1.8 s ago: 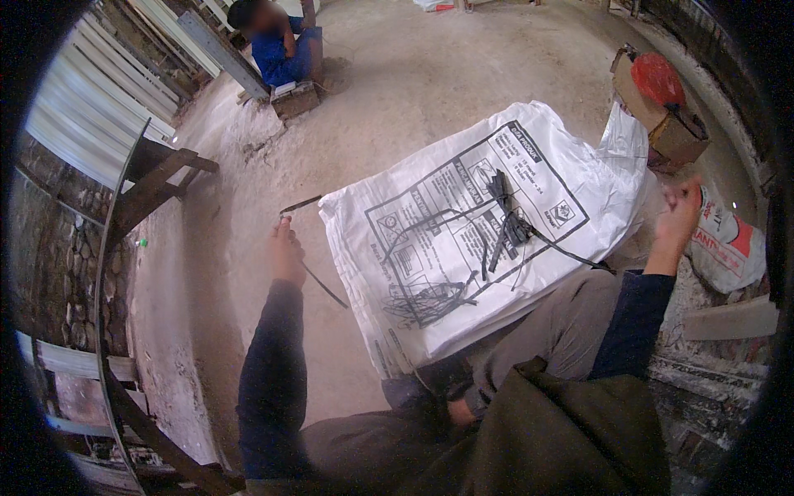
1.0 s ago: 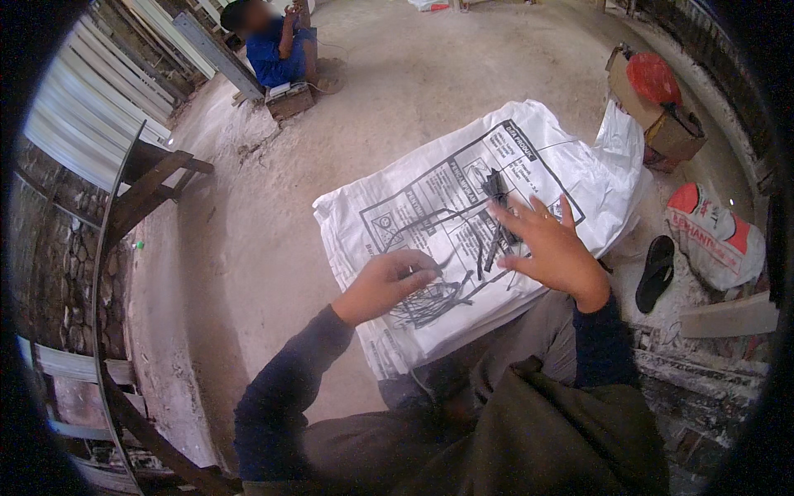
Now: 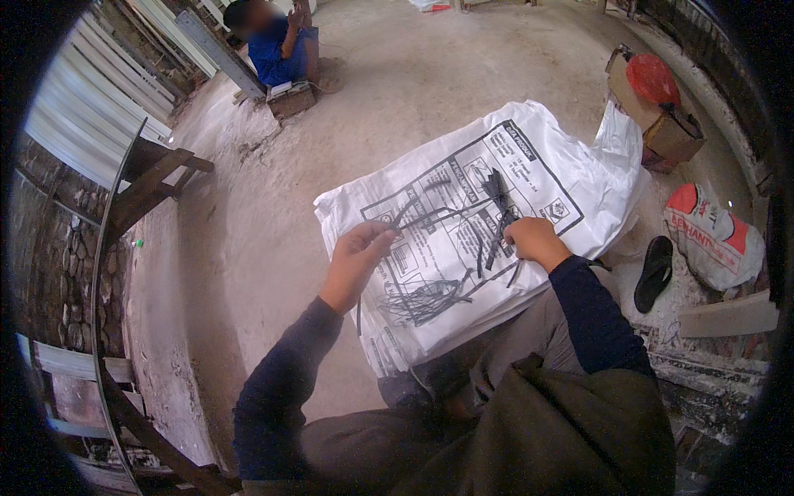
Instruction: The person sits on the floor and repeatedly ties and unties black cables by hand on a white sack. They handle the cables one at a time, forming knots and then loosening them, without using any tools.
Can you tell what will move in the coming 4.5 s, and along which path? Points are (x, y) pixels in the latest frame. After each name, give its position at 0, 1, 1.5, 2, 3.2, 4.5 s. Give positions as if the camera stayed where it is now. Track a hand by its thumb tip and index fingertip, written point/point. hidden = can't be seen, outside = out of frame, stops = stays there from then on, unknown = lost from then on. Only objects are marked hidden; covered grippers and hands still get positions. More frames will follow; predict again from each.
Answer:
black flat cable: (397, 223) (400, 224) (427, 245) (444, 264) (472, 190) (421, 199)
left hand: (392, 231)/(396, 234) (394, 236)/(399, 239) (419, 257)/(424, 259) (433, 272)/(437, 275) (378, 242)/(380, 241) (449, 289)/(451, 285)
right hand: (520, 243)/(515, 239) (692, 197)/(698, 181) (560, 199)/(578, 145) (574, 207)/(576, 178) (587, 178)/(568, 147) (450, 269)/(454, 263)

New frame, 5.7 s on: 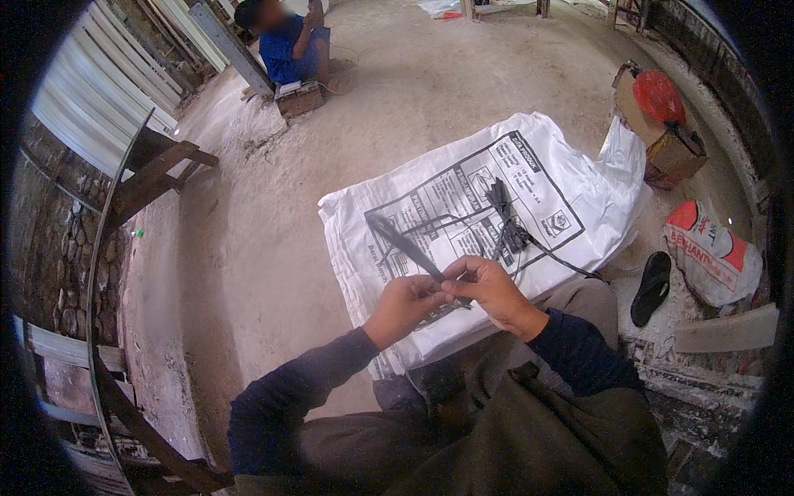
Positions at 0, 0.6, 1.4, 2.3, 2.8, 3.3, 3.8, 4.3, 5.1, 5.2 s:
black flat cable: (403, 243) (377, 248) (368, 264) (443, 287) (449, 281) (444, 282) (455, 281) (447, 280) stops
left hand: (448, 296)/(443, 294) (439, 276)/(438, 279) (433, 271)/(426, 269) (448, 297)/(437, 283) (452, 303)/(448, 277) (447, 293)/(433, 252) (441, 291)/(423, 248) (440, 287)/(420, 247) (442, 278)/(442, 270) (442, 284)/(439, 272)
right hand: (446, 289)/(444, 282) (447, 289)/(448, 280) (462, 263)/(448, 269) (457, 292)/(455, 287) (456, 272)/(454, 272) (451, 285)/(445, 279) (452, 283)/(452, 278) (451, 286)/(448, 282) (459, 275)/(447, 272) (455, 277)/(444, 272)

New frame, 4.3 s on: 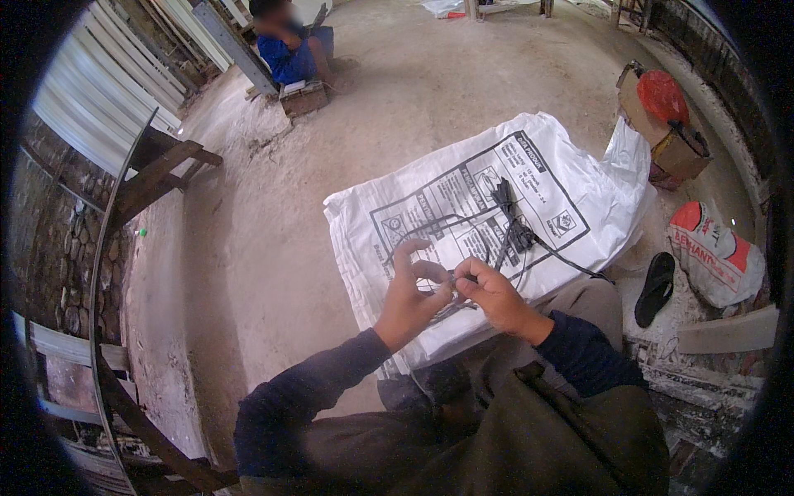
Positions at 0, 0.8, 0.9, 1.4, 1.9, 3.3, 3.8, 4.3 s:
black flat cable: (453, 280) (453, 275) (452, 275) (446, 273) (435, 275) (442, 272) (473, 261) (431, 288)
left hand: (447, 287)/(427, 247) (449, 278)/(448, 270) (449, 283)/(445, 272) (442, 278)/(436, 276) (419, 265)/(416, 265) (419, 273)/(410, 252) (446, 295)/(445, 272) (409, 265)/(403, 263)
right hand: (457, 286)/(454, 282) (466, 275)/(453, 272) (462, 277)/(450, 272) (454, 282)/(447, 275) (453, 287)/(449, 283) (471, 278)/(463, 260) (507, 241)/(499, 230) (468, 310)/(452, 307)

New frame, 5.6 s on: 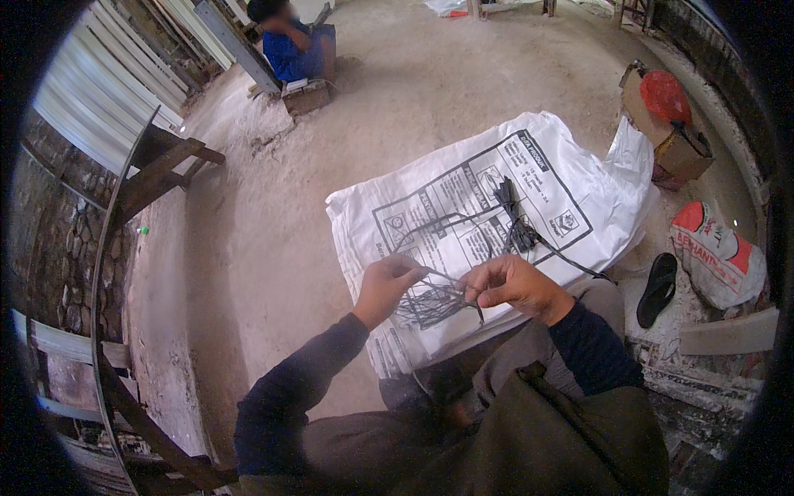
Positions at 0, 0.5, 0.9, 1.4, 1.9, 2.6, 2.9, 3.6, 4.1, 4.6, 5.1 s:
black flat cable: (449, 281) (490, 282) (441, 264) (456, 288) (487, 283) (427, 283) (454, 287) (485, 264) (423, 308) (436, 308) (485, 277)
left hand: (421, 270)/(417, 273) (474, 329)/(470, 328) (408, 256)/(406, 258) (432, 284)/(427, 284) (468, 320)/(467, 317) (410, 266)/(405, 267) (433, 284)/(431, 285) (448, 294)/(448, 292) (418, 286)/(410, 289) (428, 291)/(423, 294) (474, 331)/(469, 326)
right hand: (476, 305)/(473, 298) (499, 241)/(495, 236) (479, 280)/(475, 272) (485, 311)/(479, 303) (489, 257)/(486, 252) (472, 305)/(456, 309) (475, 317)/(472, 306) (497, 242)/(500, 232) (436, 347)/(435, 340) (444, 322)/(449, 315) (482, 248)/(479, 235)

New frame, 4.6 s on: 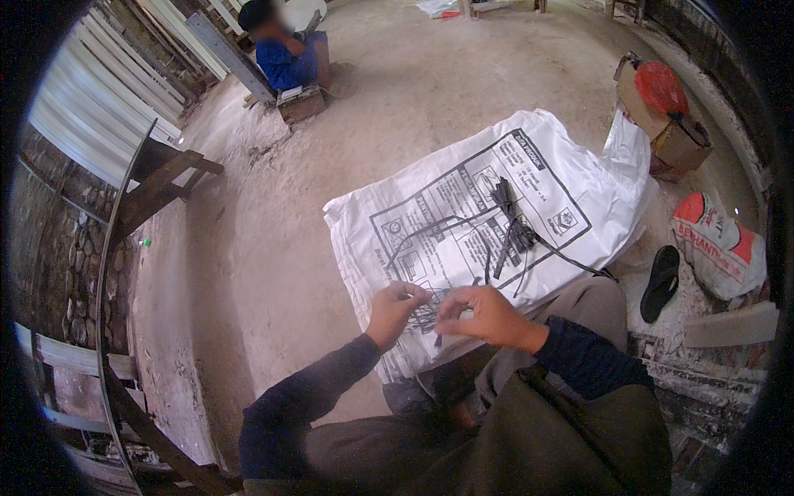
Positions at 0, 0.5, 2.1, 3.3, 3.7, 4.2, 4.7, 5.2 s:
black flat cable: (435, 312) (483, 280) (474, 275) (425, 297) (428, 302) hidden hidden hidden
black flat cable: (522, 277) (522, 277) (522, 277) (522, 277) (522, 269) (447, 268) (433, 268) (449, 286)
left hand: (427, 296)/(422, 299) (473, 335)/(467, 330) (466, 325)/(464, 320) (388, 295)/(388, 296) (387, 300)/(384, 294) (412, 277)/(391, 229) (385, 285)/(389, 268) (330, 305)/(332, 302)
right hand: (443, 327)/(447, 320) (479, 251)/(475, 238) (474, 250)/(473, 247) (460, 315)/(467, 310) (516, 261)/(527, 255) (479, 272)/(468, 266) (508, 226)/(506, 238) (587, 189)/(580, 195)

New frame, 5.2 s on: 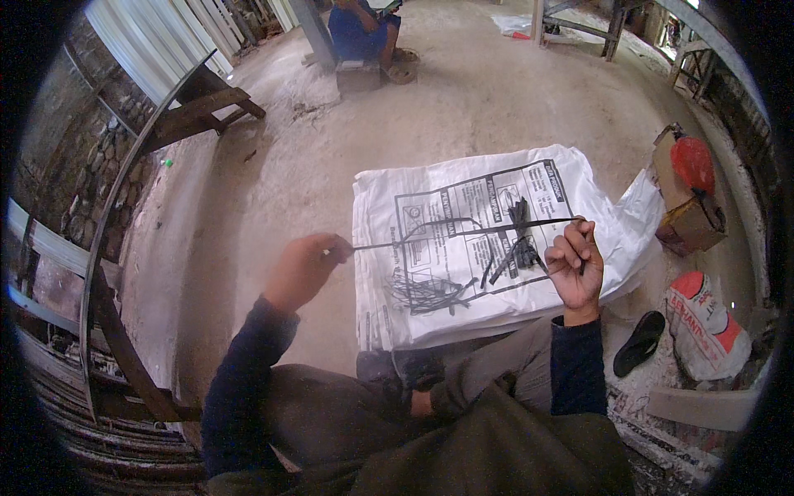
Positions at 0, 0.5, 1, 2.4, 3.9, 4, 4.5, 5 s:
black flat cable: (469, 232) (481, 157) (481, 244) (436, 233) (454, 272) (457, 269) (461, 268) (454, 296)
left hand: (345, 256)/(346, 254) (434, 275)/(441, 273) (454, 309)/(456, 304) (439, 276)/(438, 283) (454, 306)/(448, 283) (453, 304)/(446, 278) (453, 304)/(447, 270) (450, 301)/(446, 278)
right hand: (593, 224)/(585, 226) (499, 268)/(493, 263) (461, 293)/(462, 284) (449, 315)/(448, 308) (459, 294)/(458, 292) (459, 296)/(456, 292) (462, 303)/(462, 298) (458, 300)/(454, 295)

